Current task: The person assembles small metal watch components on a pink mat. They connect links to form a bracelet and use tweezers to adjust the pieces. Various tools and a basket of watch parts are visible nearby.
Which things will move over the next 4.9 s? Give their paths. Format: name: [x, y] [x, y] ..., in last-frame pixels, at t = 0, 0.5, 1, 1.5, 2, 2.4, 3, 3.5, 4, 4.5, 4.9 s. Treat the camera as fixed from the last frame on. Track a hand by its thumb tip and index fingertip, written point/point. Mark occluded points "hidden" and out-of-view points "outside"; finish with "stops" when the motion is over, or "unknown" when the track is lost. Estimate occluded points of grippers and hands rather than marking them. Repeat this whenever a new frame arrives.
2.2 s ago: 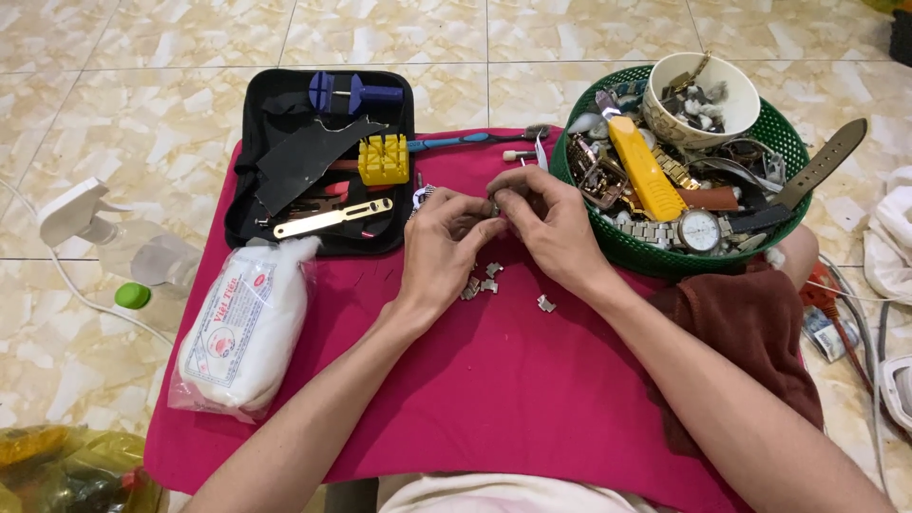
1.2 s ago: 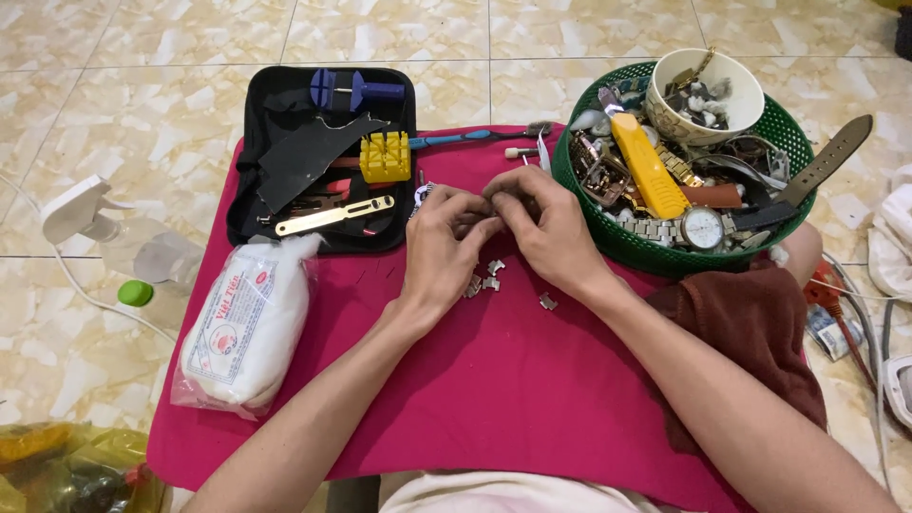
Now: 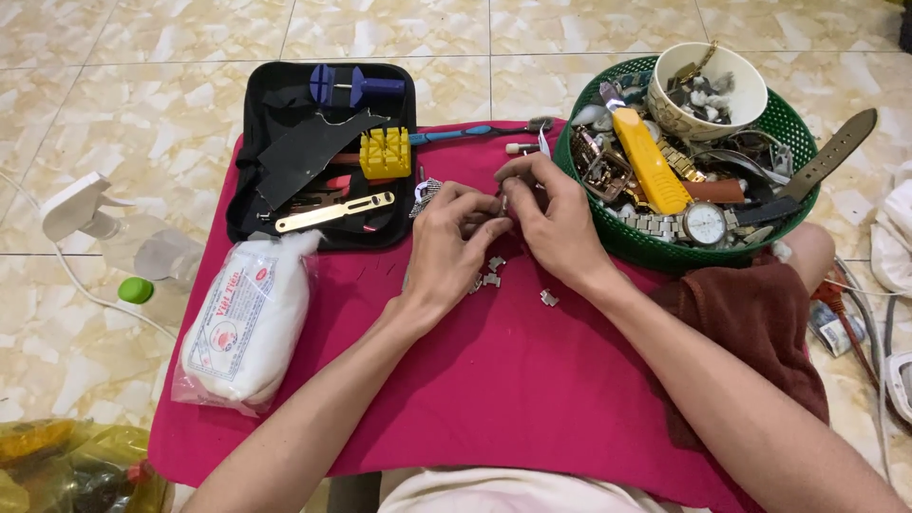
left hand: [509, 220]/[505, 209] [510, 221]/[506, 211] [501, 202]/[498, 198] [507, 202]/[496, 205] [515, 209]/[498, 203] [515, 217]/[490, 181] [507, 221]/[494, 184] stops

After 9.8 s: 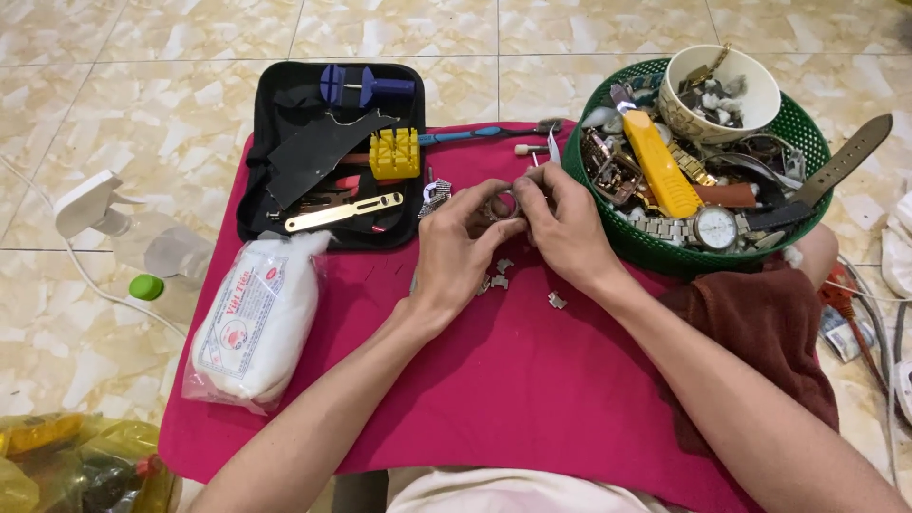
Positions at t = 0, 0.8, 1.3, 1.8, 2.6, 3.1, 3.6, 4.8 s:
left hand: [521, 222]/[508, 186] [521, 219]/[501, 186] [523, 224]/[515, 182] [513, 209]/[501, 175] [521, 204]/[511, 183] [517, 204]/[516, 178] [518, 217]/[514, 176] [511, 197]/[511, 190]

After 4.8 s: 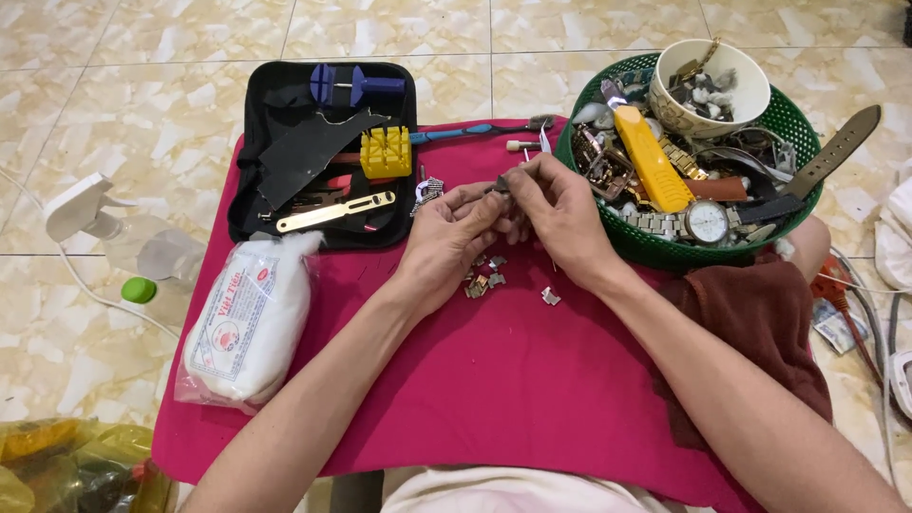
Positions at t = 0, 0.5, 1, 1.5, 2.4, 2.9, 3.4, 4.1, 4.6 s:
right hand: [510, 177]/[503, 186] [503, 183]/[501, 177] [511, 175]/[504, 176] [505, 184]/[501, 174] [504, 183]/[495, 171] [504, 181]/[492, 171] [509, 174]/[492, 170] [514, 178]/[493, 173] [515, 176]/[495, 164]

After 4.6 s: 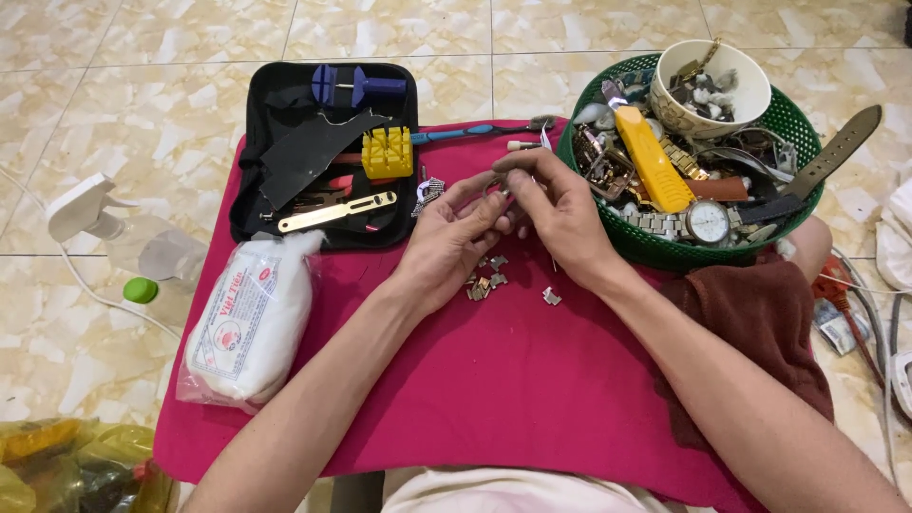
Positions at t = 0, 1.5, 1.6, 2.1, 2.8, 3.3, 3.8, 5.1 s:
silver watch case ring: [500, 191] [495, 189] [494, 189] [490, 185] [497, 187] [494, 192] [479, 174] [475, 179]
dirty grey cotton wad: [503, 178] [510, 183] [510, 189] [508, 183] hidden hidden hidden [526, 172]
thin metal tweezers: [553, 259] [553, 259] [553, 259] [553, 259] [553, 259] [553, 259] [553, 259] [534, 197]
left hand: [500, 195]/[498, 173] [499, 191]/[494, 172] [500, 189]/[493, 171] [500, 191]/[486, 168] [508, 209]/[498, 165] [510, 216]/[493, 171] [495, 194]/[477, 153] [490, 197]/[475, 161]
right hand: [516, 175]/[496, 163] [522, 178]/[510, 157] [518, 180]/[509, 164] [514, 188]/[502, 172] [517, 177]/[506, 169] [514, 175]/[503, 168] [515, 185]/[506, 178] [541, 244]/[529, 218]

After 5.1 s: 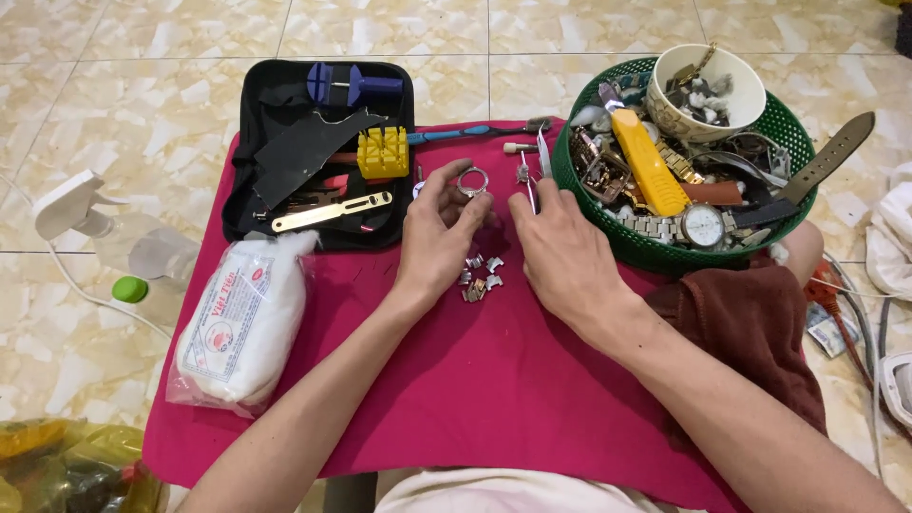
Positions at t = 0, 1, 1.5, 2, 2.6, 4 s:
dirty grey cotton wad: [523, 174] [505, 184] [502, 185] [496, 189] [478, 184] [472, 183]
thin metal tweezers: [532, 200] [526, 197] [519, 203] [511, 197] [502, 201] [499, 199]
right hand: [538, 246]/[526, 220] [547, 225]/[533, 202] [538, 216]/[526, 206] [533, 210]/[518, 205] [528, 221]/[516, 212] [525, 207]/[494, 194]

